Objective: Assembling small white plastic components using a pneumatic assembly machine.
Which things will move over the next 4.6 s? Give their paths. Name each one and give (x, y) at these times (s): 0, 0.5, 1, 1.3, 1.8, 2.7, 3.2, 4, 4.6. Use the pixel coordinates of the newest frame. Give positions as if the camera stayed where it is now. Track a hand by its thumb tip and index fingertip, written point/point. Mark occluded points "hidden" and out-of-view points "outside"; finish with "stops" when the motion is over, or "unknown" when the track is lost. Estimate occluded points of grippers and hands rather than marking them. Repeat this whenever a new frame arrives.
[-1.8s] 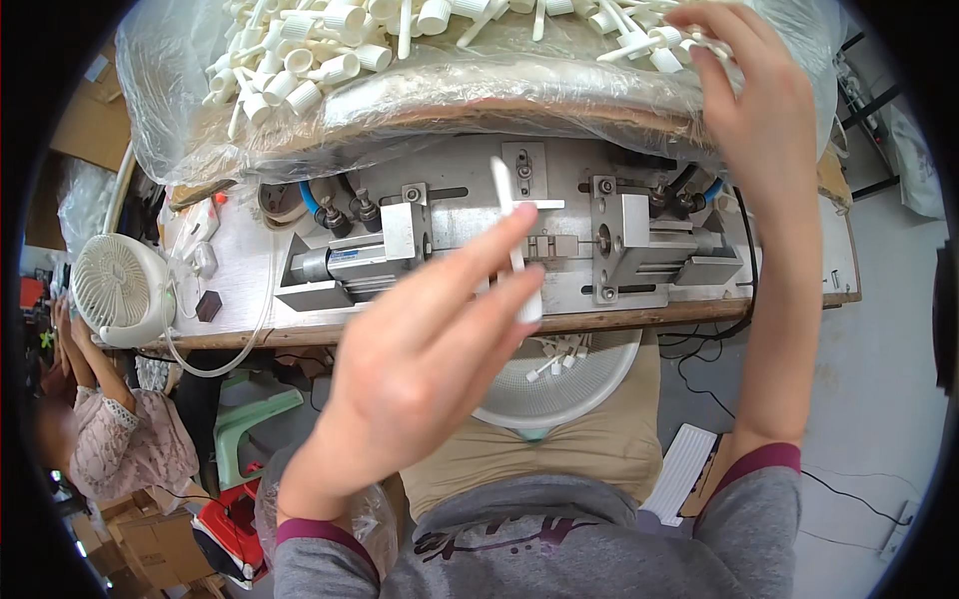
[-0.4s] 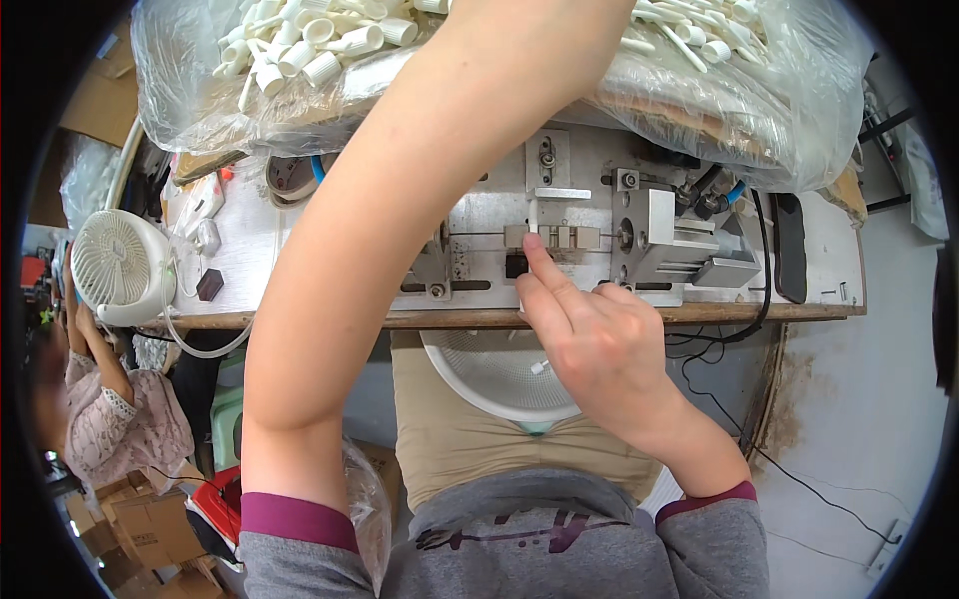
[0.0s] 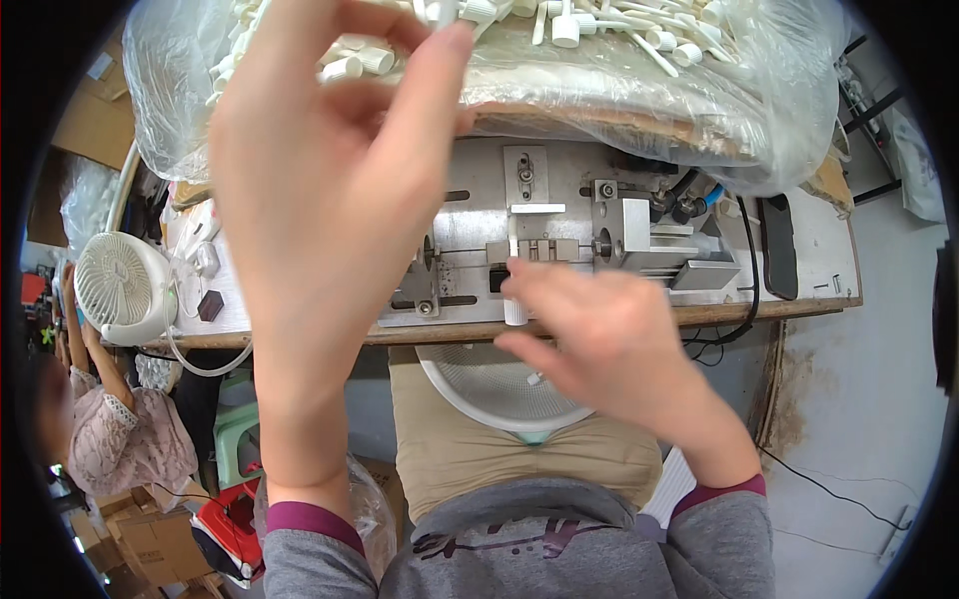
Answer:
white plastic nozzle cap: (448, 13) (512, 274) (519, 253) (508, 291) hidden hidden hidden hidden hidden
white plastic nozzle cap: hidden (553, 26) (571, 116) (543, 276) (512, 249) hidden hidden hidden hidden
white plastic nozzle cap: hidden hidden hidden hidden (443, 19) (515, 289) (517, 251) hidden hidden
white plastic nozzle cap: hidden hidden hidden hidden hidden (493, 13) (584, 73) (513, 252) hidden
white plastic nozzle cap: hidden hidden hidden hidden hidden hidden hidden (465, 26) (505, 241)
left hand: (471, 38)/outside (509, 341)/(517, 306) (515, 333)/(523, 300) (420, 94)/(425, 32) (419, 13)/outside (518, 352)/(520, 298) (513, 330)/(520, 299) (461, 36)/(456, 1) (486, 317)/(502, 264)
right hand: (520, 313)/(522, 281) (546, 33)/(557, 19) (567, 175)/(574, 123) (545, 334)/(547, 300) (528, 320)/(530, 309) (514, 24)/(525, 25) (570, 99)/(588, 79) (538, 331)/(524, 303) (556, 199)/(555, 164)

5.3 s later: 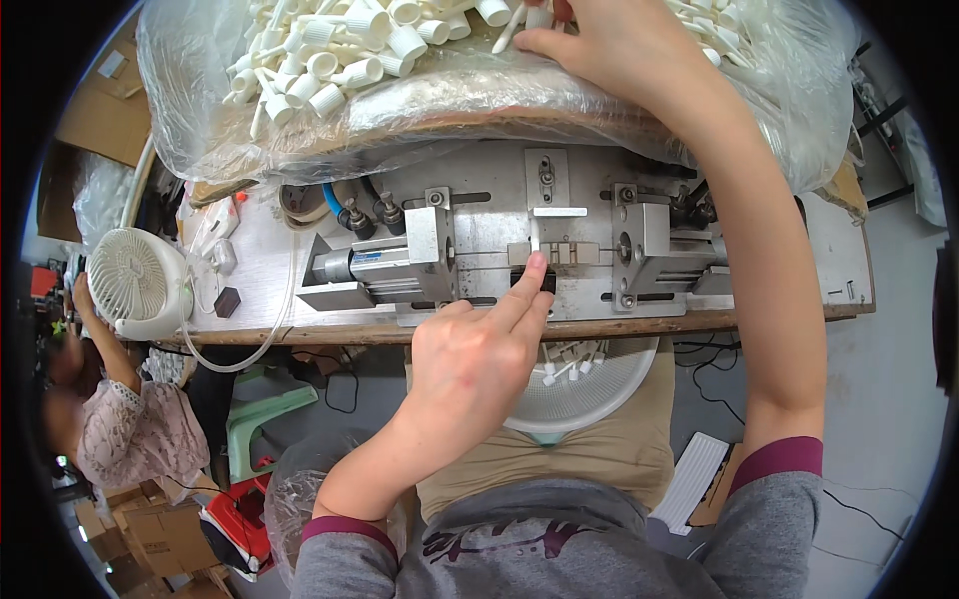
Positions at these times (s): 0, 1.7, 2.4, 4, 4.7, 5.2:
white plastic nozzle cap: hidden (534, 254) (534, 294) hidden hidden hidden
white plastic nozzle cap: hidden (624, 65) (578, 287) hidden hidden hidden
white plastic nozzle cap: hidden hidden hidden (536, 255) (528, 286) hidden
white plastic nozzle cap: hidden hidden hidden (621, 34) (595, 265) (532, 249)
left hand: (521, 330)/(532, 305) (523, 337)/(537, 303) (523, 148)/(538, 114) (541, 332)/(541, 298) (538, 226)/(542, 190) (599, 41)/(562, 20)
right hand: (528, 35)/(546, 3) (579, 55)/(593, 46) (572, 345)/(584, 311) (621, 24)/(636, 15) (601, 316)/(604, 275) (549, 328)/(545, 308)

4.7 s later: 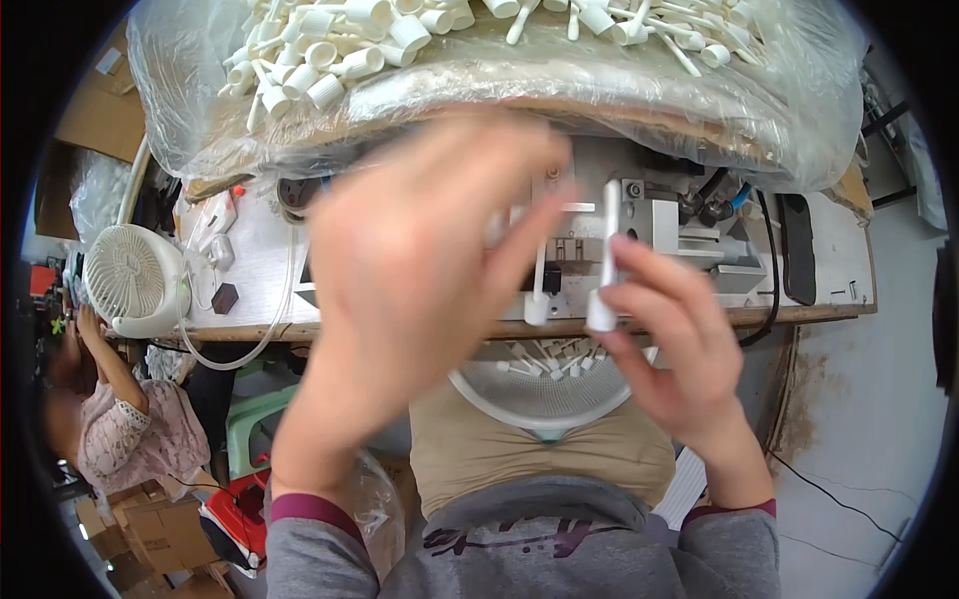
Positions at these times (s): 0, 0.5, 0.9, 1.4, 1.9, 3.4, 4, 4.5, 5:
white plastic nozzle cap: (605, 264) (538, 246) (545, 293) hidden hidden hidden hidden hidden hidden
white plastic nozzle cap: hidden (633, 30) (585, 140) (542, 263) (541, 247) hidden hidden hidden hidden
white plastic nozzle cap: hidden hidden hidden (641, 20) (652, 48) (543, 244) (545, 278) hidden hidden
white plastic nozzle cap: hidden hidden hidden hidden hidden (473, 267) (480, 285) (545, 250) (531, 317)
white plastic nozzle cap: hidden hidden hidden hidden hidden hidden hidden (642, 48) (575, 282)
left hand: (547, 222)/(552, 186) (610, 34)/(572, 12) (573, 221)/(602, 149) (526, 341)/(541, 302) (537, 331)/(555, 290) (494, 345)/(475, 290) (494, 357)/(488, 302) (533, 332)/(547, 296) (464, 86)/(461, 41)
right hand: (609, 315)/(615, 274) (555, 326)/(552, 306) (568, 280)/(572, 255) (593, 34)/(649, 35) (645, 69)/(650, 29) (547, 323)/(551, 307) (620, 180)/(629, 156) (623, 73)/(635, 55) (576, 338)/(582, 307)

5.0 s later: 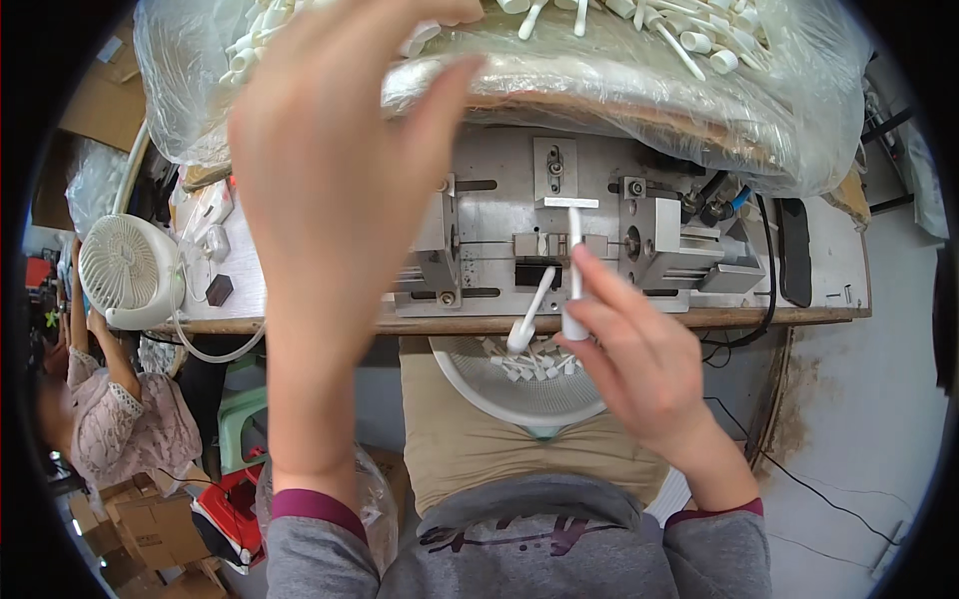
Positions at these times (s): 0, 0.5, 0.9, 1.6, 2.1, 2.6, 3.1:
white plastic nozzle cap: (575, 277) (539, 240) hidden hidden hidden hidden hidden
white plastic nozzle cap: hidden outside (530, 226) (543, 242) hidden hidden hidden
white plastic nozzle cap: hidden hidden hidden (600, 101) (545, 251) (544, 269) hidden
white plastic nozzle cap: hidden hidden hidden hidden hidden (650, 64) (535, 287)
left hand: (473, 77)/(472, 32) outside (522, 310)/(514, 255) (539, 321)/(547, 291) (590, 15)/(585, 3) (594, 92)/(613, 38) (528, 357)/(556, 317)
right hand: (575, 333)/(582, 302) (553, 319)/(551, 302) (601, 94)/(608, 62) (604, 163)/(609, 108) (553, 332)/(556, 305) (540, 332)/(554, 313) unknown

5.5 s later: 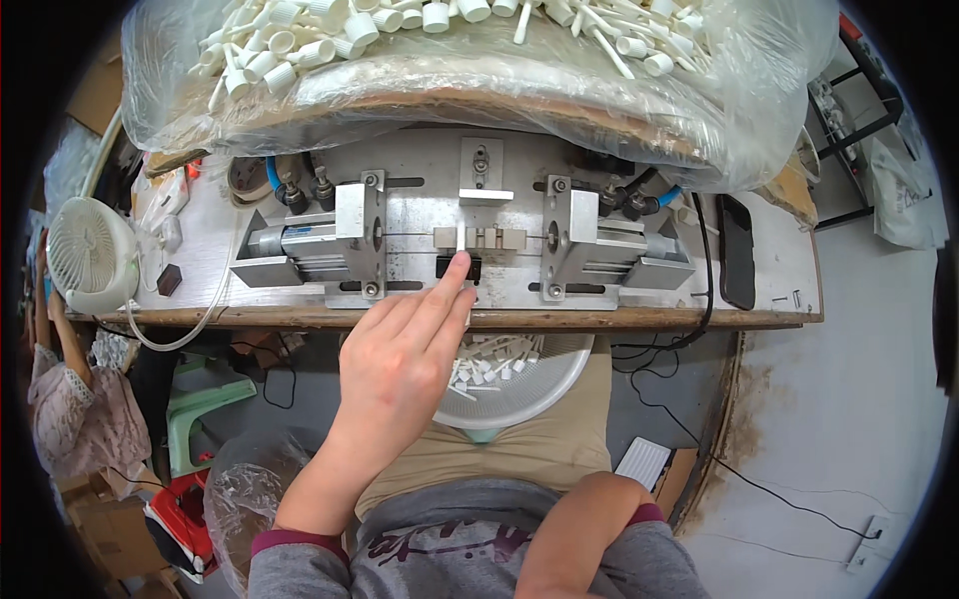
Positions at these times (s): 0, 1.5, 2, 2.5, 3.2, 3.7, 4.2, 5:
white plastic nozzle cap: (460, 250) (496, 356) hidden hidden hidden hidden hidden hidden
left hand: (448, 328)/(464, 289) (484, 419)/(492, 397) outside/(377, 596) unknown

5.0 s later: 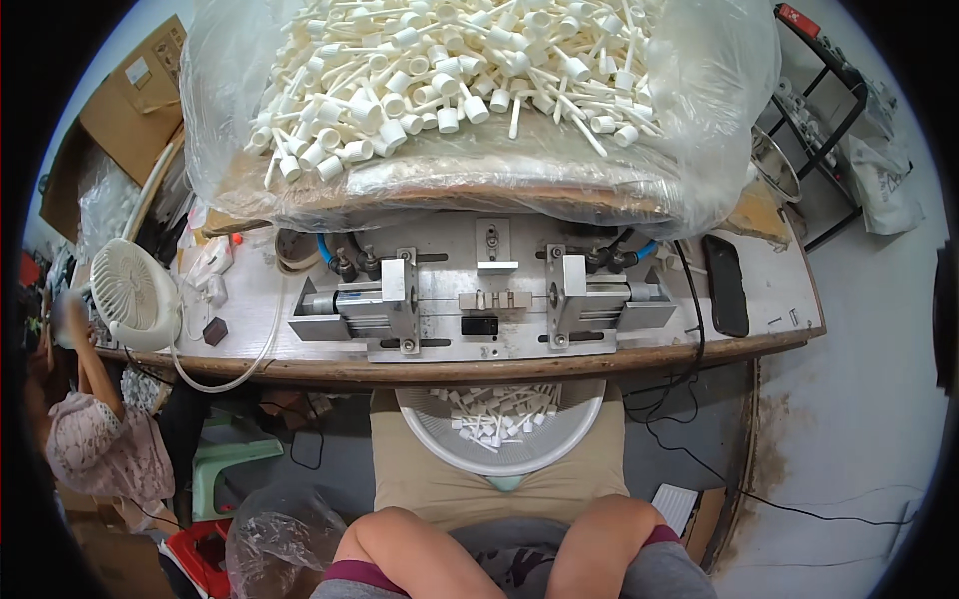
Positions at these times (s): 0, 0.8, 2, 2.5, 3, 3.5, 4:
left hand: outside (474, 494)/(413, 463) outside outside outside outside outside/(808, 595)

